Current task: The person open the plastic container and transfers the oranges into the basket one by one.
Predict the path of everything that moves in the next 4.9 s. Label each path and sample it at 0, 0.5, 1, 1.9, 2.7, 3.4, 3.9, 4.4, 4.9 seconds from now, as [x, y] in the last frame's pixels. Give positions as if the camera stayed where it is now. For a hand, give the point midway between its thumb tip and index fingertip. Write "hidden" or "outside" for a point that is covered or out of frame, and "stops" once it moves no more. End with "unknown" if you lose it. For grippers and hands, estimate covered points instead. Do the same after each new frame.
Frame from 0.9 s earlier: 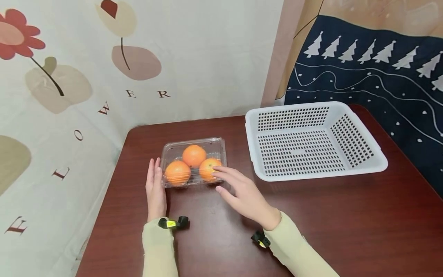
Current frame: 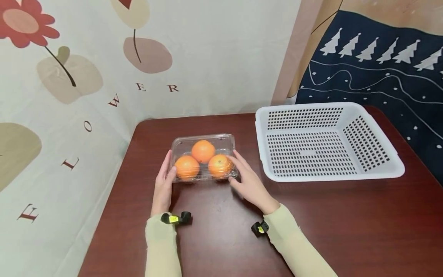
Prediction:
left hand: [166, 160] [172, 164] stops

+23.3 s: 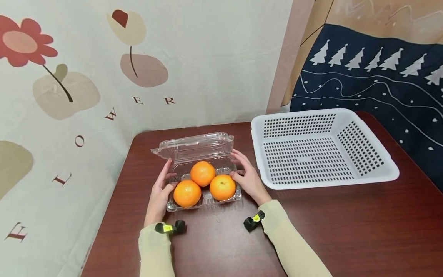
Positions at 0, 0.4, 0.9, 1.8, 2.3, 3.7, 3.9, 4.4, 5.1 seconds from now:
clear plastic clamshell container: [201, 172] [201, 170] [201, 171] [201, 166] [202, 165] stops

